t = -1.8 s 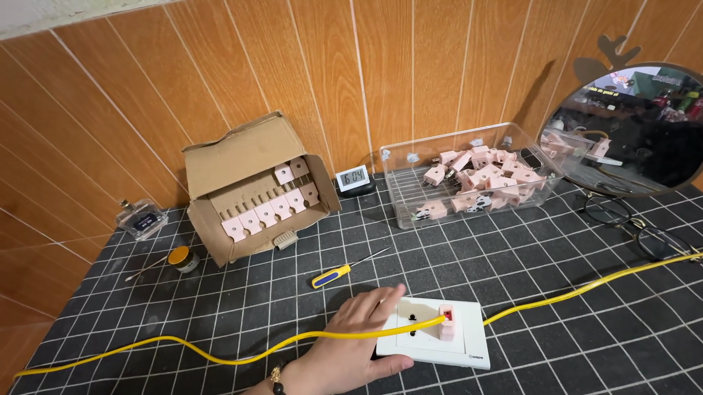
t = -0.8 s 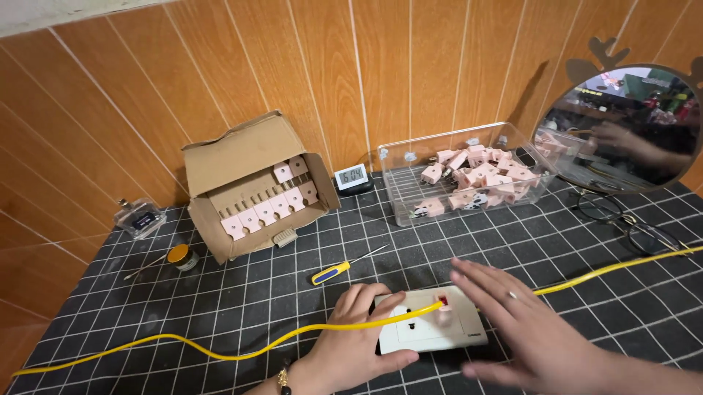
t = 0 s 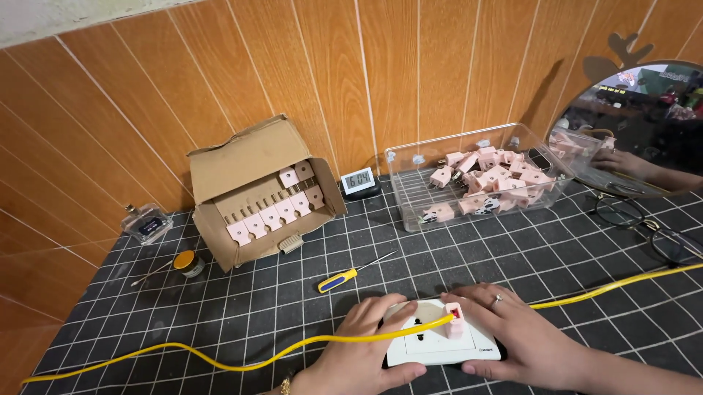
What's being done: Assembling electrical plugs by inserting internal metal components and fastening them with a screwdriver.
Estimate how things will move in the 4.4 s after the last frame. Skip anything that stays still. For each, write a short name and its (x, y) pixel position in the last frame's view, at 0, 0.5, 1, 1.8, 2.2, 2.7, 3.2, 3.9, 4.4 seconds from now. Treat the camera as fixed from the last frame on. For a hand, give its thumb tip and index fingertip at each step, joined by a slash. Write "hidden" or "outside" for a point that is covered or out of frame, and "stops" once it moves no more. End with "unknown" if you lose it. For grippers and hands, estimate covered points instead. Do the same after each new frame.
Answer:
right hand: (462, 369)/(449, 286) (463, 367)/(447, 293) (461, 367)/(449, 284) (461, 368)/(445, 294) (461, 369)/(439, 302) (460, 368)/(441, 301) (461, 369)/(444, 298) (461, 369)/(447, 291) (461, 369)/(444, 296)

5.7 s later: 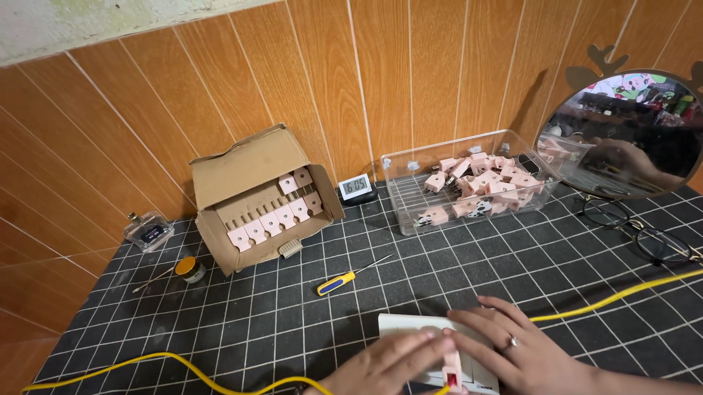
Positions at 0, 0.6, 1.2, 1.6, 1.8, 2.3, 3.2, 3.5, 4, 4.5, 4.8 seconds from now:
white power socket: (434, 346) (552, 282) (602, 276) stops
yellow cable with stripped end: (216, 387) (222, 367) (235, 358) (259, 325) (257, 337) (257, 334) (256, 335) (257, 336) (250, 340) stops
yellow and blue screwdriver: (344, 280) (344, 280) (344, 280) (344, 280) (351, 276) (367, 289) (392, 317) (394, 316) (381, 309) stops
pink plug shell: (451, 368) (398, 288) (427, 307) (452, 280) (456, 282) (449, 288) (446, 296) (445, 292) (447, 292) (449, 290) (447, 297)
left hand: outside/(452, 353) (417, 357)/(401, 293) (430, 377)/(423, 299) (412, 361)/(418, 348) (360, 290)/(364, 278) (361, 292)/(370, 271) (396, 327)/(407, 313) (385, 327)/(399, 304) (376, 307)/(387, 297) (383, 312)/(387, 298) (375, 308)/(382, 299)
right hand: (464, 390)/(447, 330) (553, 324)/(549, 263) (442, 286)/(424, 329) (464, 265)/(442, 276) (466, 265)/(446, 273) (460, 273)/(428, 267) (456, 283)/(424, 278) (455, 288)/(427, 281) (452, 291)/(430, 274) (450, 293)/(432, 276) (446, 298)/(431, 281)

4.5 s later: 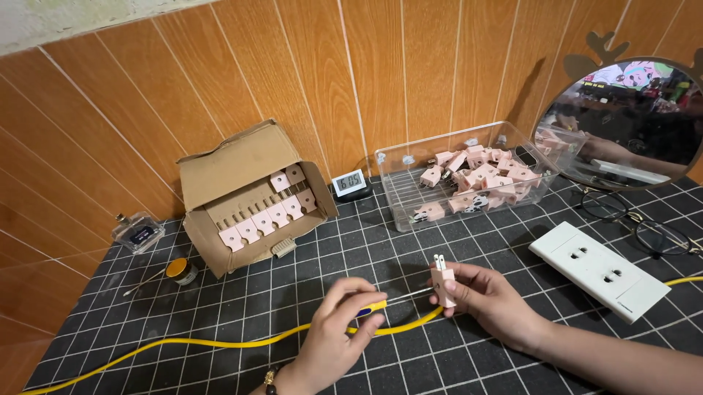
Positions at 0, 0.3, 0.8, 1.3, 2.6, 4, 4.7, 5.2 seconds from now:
yellow and blue screwdriver: (376, 307) (370, 308) (374, 305) (371, 310) (372, 308) (371, 305) (374, 314) (386, 346)
left hand: (376, 312)/(381, 297) (368, 307)/(376, 298) (372, 311)/(381, 296) (367, 308)/(376, 300) (370, 312)/(377, 299) (369, 307)/(371, 295) (387, 319)/(376, 309) (390, 340)/(392, 330)
right hand: (445, 289)/(427, 272) (441, 295)/(425, 277) (443, 292)/(429, 277) (440, 297)/(426, 281) (440, 293)/(429, 279) (443, 285)/(442, 274) (443, 279)/(443, 283) (444, 281)/(435, 278)

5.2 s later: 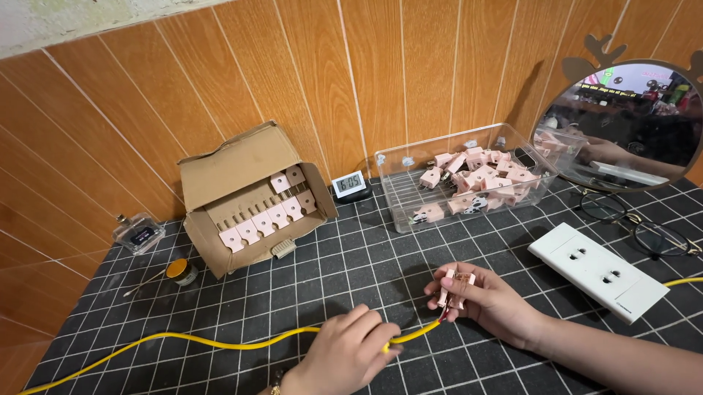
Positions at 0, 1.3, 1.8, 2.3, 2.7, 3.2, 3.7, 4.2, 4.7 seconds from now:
yellow and blue screwdriver: (386, 347) (386, 359) (378, 327) (373, 310) (372, 309) (376, 311) (373, 313) (385, 348) (383, 353)
pink plug shell: (446, 289) (465, 263) stops
left hand: (389, 341)/(392, 330) (401, 345)/(389, 343) (388, 329)/(379, 319) (378, 311)/(377, 298) (376, 316)/(384, 302) (375, 317)/(383, 299) (367, 309)/(374, 295) (389, 333)/(383, 333) (394, 335)/(385, 336)
right hand: (444, 282)/(434, 279) (455, 282)/(443, 285) (451, 287)/(443, 282) (455, 287)/(446, 278) (453, 290)/(443, 285) (453, 292)/(445, 285) (451, 295)/(442, 287) (454, 286)/(446, 280) (449, 292)/(440, 286)

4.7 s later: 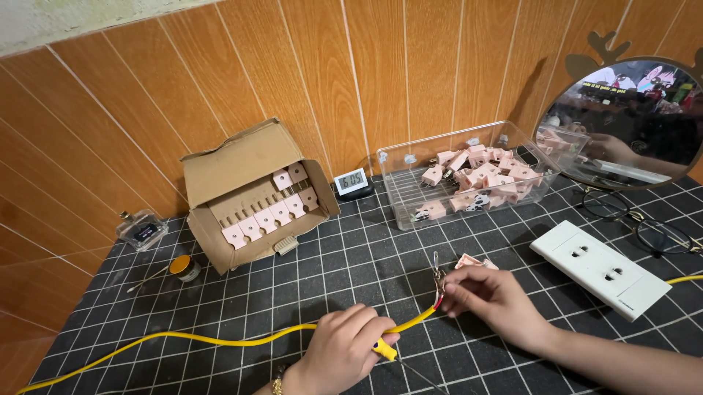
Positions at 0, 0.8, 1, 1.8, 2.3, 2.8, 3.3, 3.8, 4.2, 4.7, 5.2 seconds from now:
yellow and blue screwdriver: (384, 350) (387, 359) (390, 364) (390, 361) (380, 305) (382, 308) (383, 312) (379, 312) (377, 309) (372, 303) (387, 356)
metal plug pin: (437, 274) (443, 280) (428, 301) stops
left hand: (396, 332)/(387, 334) (402, 340)/(391, 337) (403, 344)/(394, 342) (407, 352)/(399, 334) (379, 311)/(380, 296) (375, 315)/(386, 298) (380, 316)/(387, 300) (371, 309)/(383, 301) (377, 311)/(384, 298) (375, 307)/(376, 290) (398, 336)/(390, 332)
right hand: (451, 290)/(442, 283) (453, 283)/(440, 276) (454, 288)/(440, 299) (455, 284)/(444, 285) (456, 282)/(445, 282) (453, 289)/(450, 293) (452, 288)/(449, 292) (453, 288)/(449, 291) (452, 287)/(449, 291) (453, 283)/(448, 286) (456, 280)/(449, 281)

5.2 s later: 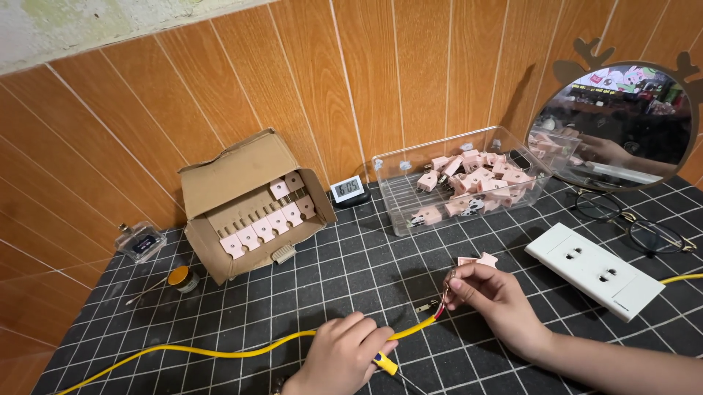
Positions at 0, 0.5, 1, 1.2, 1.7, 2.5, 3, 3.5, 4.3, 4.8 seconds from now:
yellow cable with stripped end: (242, 354) (231, 340) (219, 315) stops
yellow and blue screwdriver: (386, 363) (371, 334) (375, 353) (377, 361) (382, 385) (380, 385) (373, 382) (391, 391) (375, 343) hidden
pink plug shell: (487, 260) (487, 260) (487, 260) (487, 260) (474, 271) (453, 289) (445, 354) (448, 373) (448, 361) (444, 374)
metal plug pin: (450, 281) (451, 288) (437, 386) (429, 389) (420, 363) (418, 364) (423, 361) (424, 356) (425, 349) hidden
left hand: (396, 343)/(388, 339) (374, 316)/(372, 307) (421, 381)/(432, 360) (420, 379)/(430, 374) (399, 357)/(407, 359) (406, 358)/(406, 357) (409, 357)/(410, 352) (419, 370)/(418, 370) (396, 335)/(406, 330) (420, 383)/(431, 369)
right hand: (452, 285)/(445, 287) (453, 286)/(446, 286) (432, 377)/(425, 378) (430, 389)/(422, 393) (508, 290)/(449, 270) (462, 305)/(449, 279) (430, 367)/(425, 377) (428, 378)/(435, 394) (426, 366)/(424, 379) (428, 392)/outside

